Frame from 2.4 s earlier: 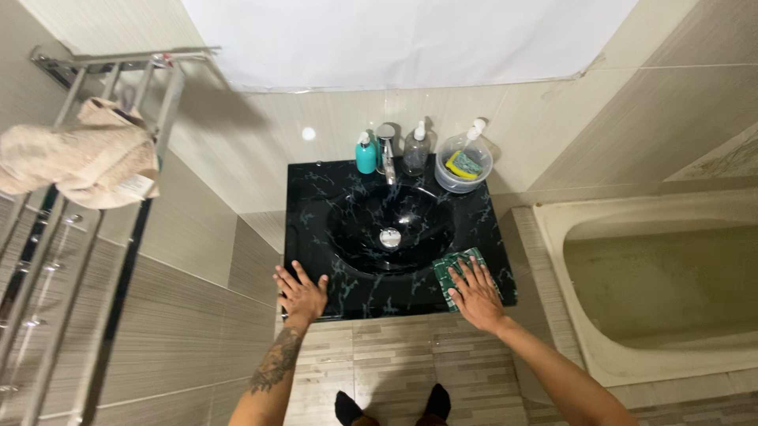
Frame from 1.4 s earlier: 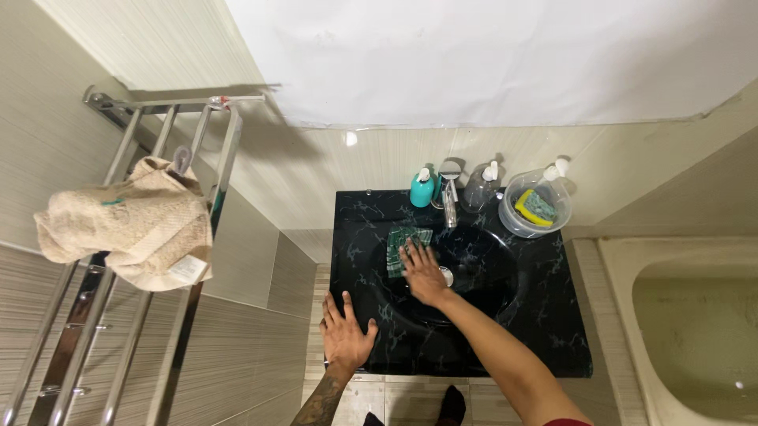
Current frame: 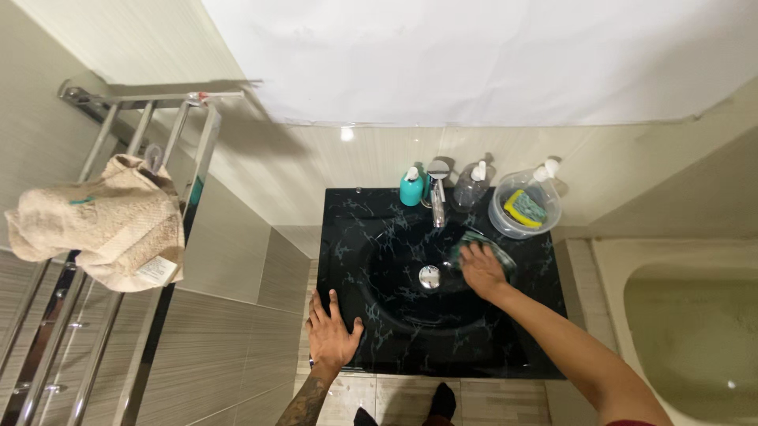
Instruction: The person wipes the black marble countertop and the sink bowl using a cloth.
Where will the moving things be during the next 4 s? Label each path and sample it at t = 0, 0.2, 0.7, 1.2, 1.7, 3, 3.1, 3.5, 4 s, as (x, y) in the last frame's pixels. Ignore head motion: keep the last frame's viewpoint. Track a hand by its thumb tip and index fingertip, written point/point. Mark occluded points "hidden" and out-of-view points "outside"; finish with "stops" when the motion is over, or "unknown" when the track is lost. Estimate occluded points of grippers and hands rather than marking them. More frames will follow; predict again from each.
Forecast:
green checked cloth: (482, 252) (441, 242) (490, 276) (441, 328) (529, 265) (497, 338) (465, 348) (358, 325) (350, 229)
left hand: (358, 319)/(330, 290) (358, 320)/(330, 291) (357, 317)/(328, 290) (400, 226)/(380, 197) (416, 194)/(398, 173) (323, 315)/(312, 305) (318, 318)/(315, 312) (316, 319)/(318, 315) (319, 319)/(325, 329)
right hand: (464, 268)/(461, 259) (445, 263)/(429, 246) (481, 295)/(479, 283) (433, 334)/(436, 323) (517, 277)/(527, 263) (487, 350)/(495, 335) (454, 359)/(460, 344) (356, 340)/(352, 321) (348, 239)/(344, 224)

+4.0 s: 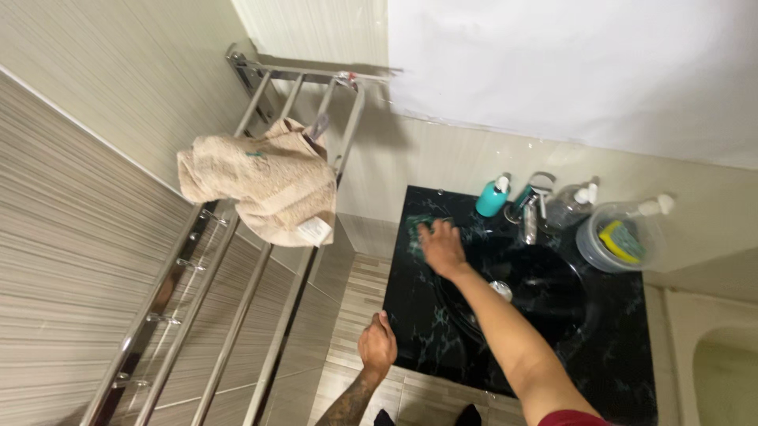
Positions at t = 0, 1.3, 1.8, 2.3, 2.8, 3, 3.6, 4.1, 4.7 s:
green checked cloth: (426, 232) (397, 263) (434, 351) (611, 355) (585, 359) (528, 358) (480, 360) (601, 324) (617, 323)
left hand: (383, 313)/(385, 325) (380, 307)/(382, 308) (384, 304)/(365, 293) (414, 316)/(377, 278) (415, 316)/(377, 280) (419, 317)/(380, 280) (419, 312)/(383, 278) (419, 316)/(380, 282) (415, 311)/(375, 279)
right hand: (423, 241)/(421, 227) (390, 275)/(387, 255) (433, 375)/(426, 349) (605, 368)/(605, 342) (573, 374)/(574, 345) (518, 373)/(518, 346) (473, 388)/(474, 356) (572, 334)/(606, 315) (605, 342)/(621, 318)

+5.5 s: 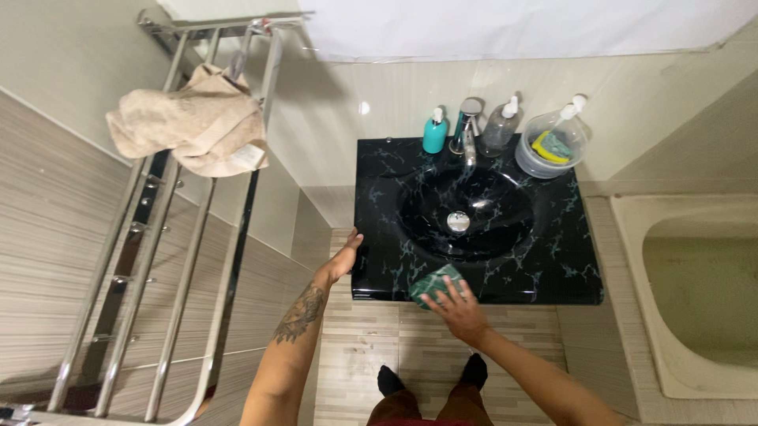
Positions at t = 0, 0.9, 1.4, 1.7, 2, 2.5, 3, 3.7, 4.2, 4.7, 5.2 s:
green checked cloth: (435, 285) (454, 305) (554, 296) (528, 291) (433, 276) (377, 197) (391, 182) (382, 195) (365, 158) (364, 165) (373, 203)
left hand: (360, 234)/(356, 227) (348, 243)/(353, 248) (338, 247)/(339, 257) (343, 248)/(340, 253) (350, 250)/(349, 256) (350, 252)/(353, 262) stops
right hand: (441, 312)/(423, 295) (490, 321)/(477, 311) (571, 326)/(548, 312) (531, 321)/(514, 299) (441, 301)/(421, 277) (374, 210)/(368, 189) (378, 194)/(381, 173) (374, 209)/(372, 186) (353, 173)/(354, 153) (354, 179)/(350, 162) (364, 217)/(362, 195)

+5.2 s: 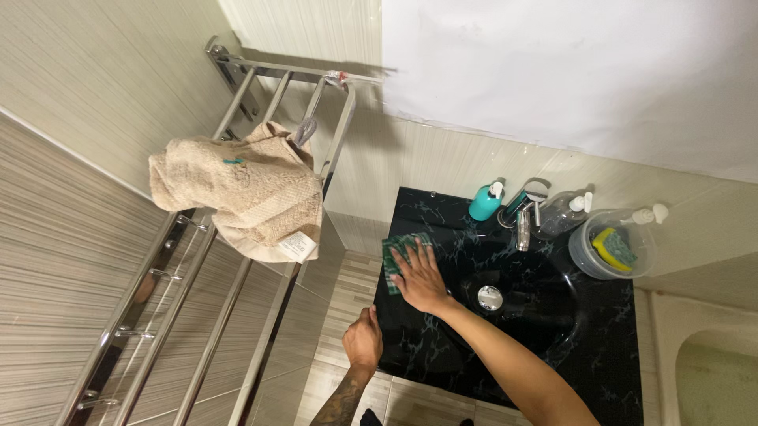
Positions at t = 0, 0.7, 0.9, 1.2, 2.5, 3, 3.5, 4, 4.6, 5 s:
green checked cloth: (405, 258) (428, 242) (439, 221) (437, 233) (483, 244) (449, 242) (420, 228) (405, 196) (387, 278) (409, 345)
left hand: (374, 307)/(372, 316) (372, 308)/(371, 315) (372, 308)/(370, 316) (372, 308)/(370, 317) (371, 310)/(368, 319) (371, 309)/(368, 317) (370, 310)/(368, 316) (371, 308)/(370, 316) (344, 309)/(354, 310) (341, 325)/(331, 328)
right hand: (391, 272)/(395, 246) (410, 253)/(419, 227) (420, 232)/(430, 208) (419, 249)/(430, 223) (479, 255)/(472, 232) (448, 258)/(438, 241) (405, 242)/(409, 220) (390, 214)/(391, 196) (371, 301)/(374, 277) (401, 378)/(397, 346)

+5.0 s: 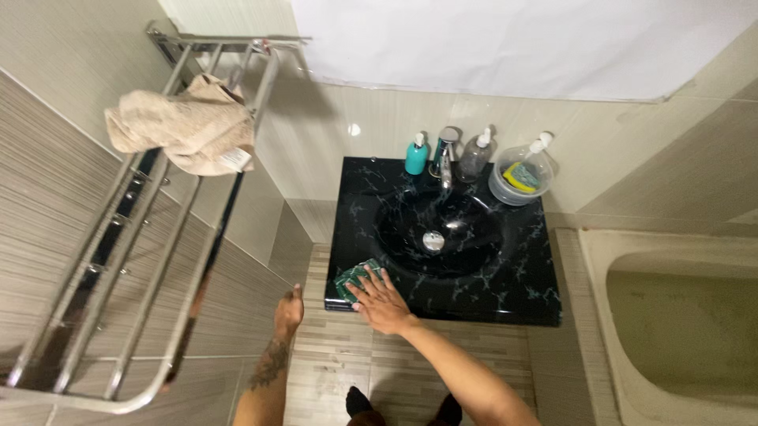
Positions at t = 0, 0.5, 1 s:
green checked cloth: (359, 279) (520, 273) (495, 279)
left hand: (302, 281)/(297, 290) (348, 277)/(310, 274) (352, 306)/(310, 272)
right hand: (355, 305)/(350, 283) (511, 293)/(509, 270) (476, 296)/(483, 272)

